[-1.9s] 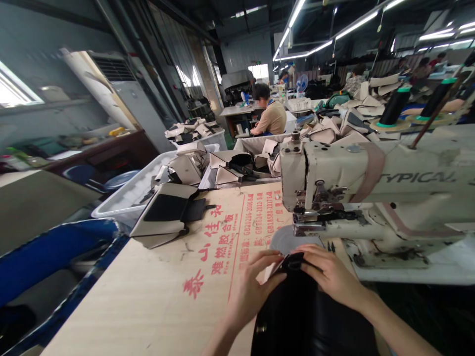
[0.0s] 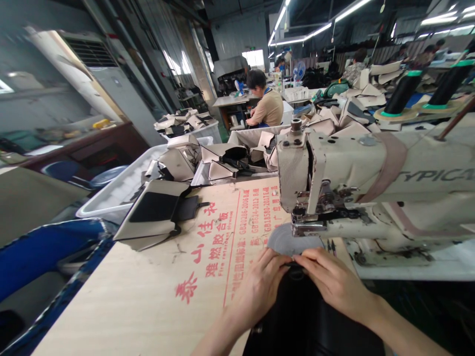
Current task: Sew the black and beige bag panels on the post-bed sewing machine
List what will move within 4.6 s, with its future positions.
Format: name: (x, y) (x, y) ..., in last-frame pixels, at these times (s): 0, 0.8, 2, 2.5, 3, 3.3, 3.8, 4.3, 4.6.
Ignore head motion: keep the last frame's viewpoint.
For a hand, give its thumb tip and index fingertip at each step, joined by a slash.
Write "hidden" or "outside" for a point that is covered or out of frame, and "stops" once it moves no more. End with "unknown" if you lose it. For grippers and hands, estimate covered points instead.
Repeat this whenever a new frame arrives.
black and beige bag panel: (304, 318) (314, 339) (275, 273) (260, 281) (252, 280) (251, 270) (250, 273) stops
left hand: (284, 270)/(294, 264) (279, 280)/(288, 264) unknown
right hand: (310, 275)/(293, 260) (308, 268)/(298, 270) (296, 237)/(289, 238) (293, 233)/(288, 234) (298, 228)/(290, 233) (295, 228)/(288, 227) stops

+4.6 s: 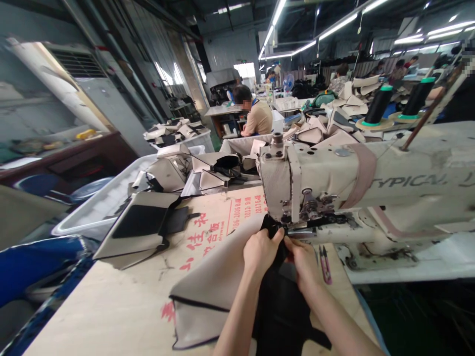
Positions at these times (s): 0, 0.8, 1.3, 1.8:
right hand: (284, 238)/(280, 238) (366, 237)/(365, 228) (440, 254)/(442, 233) (444, 248)/(440, 233)

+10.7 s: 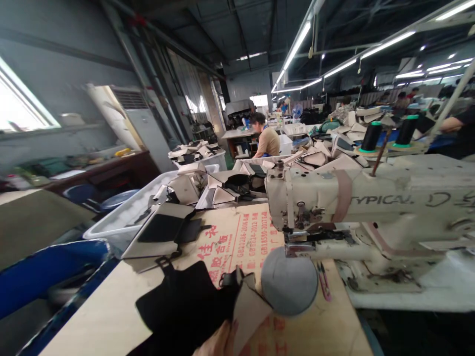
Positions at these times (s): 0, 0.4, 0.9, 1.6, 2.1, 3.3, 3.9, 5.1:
black and beige bag panel: hidden hidden (222, 330) (264, 329) (246, 314) (282, 309) (286, 311) (274, 311)

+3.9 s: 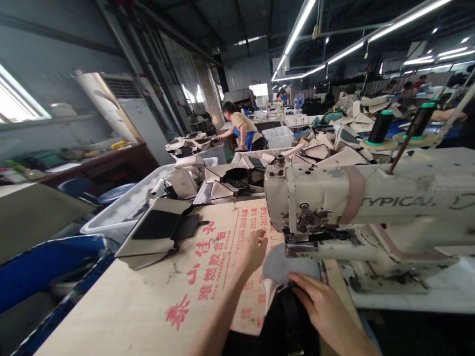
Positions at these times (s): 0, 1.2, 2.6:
black and beige bag panel: (286, 321) (273, 323) (265, 335)
left hand: (266, 240)/(266, 235) (293, 283)/(290, 290) (291, 283)/(302, 284)
right hand: (297, 291)/(286, 277) (308, 290)/(297, 289) (303, 284)/(299, 283)

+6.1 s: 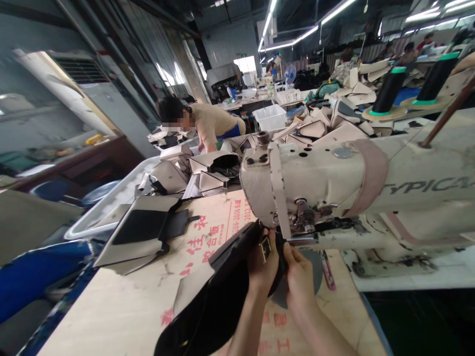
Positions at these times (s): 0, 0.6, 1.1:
black and beige bag panel: (219, 302) (218, 292) (218, 285)

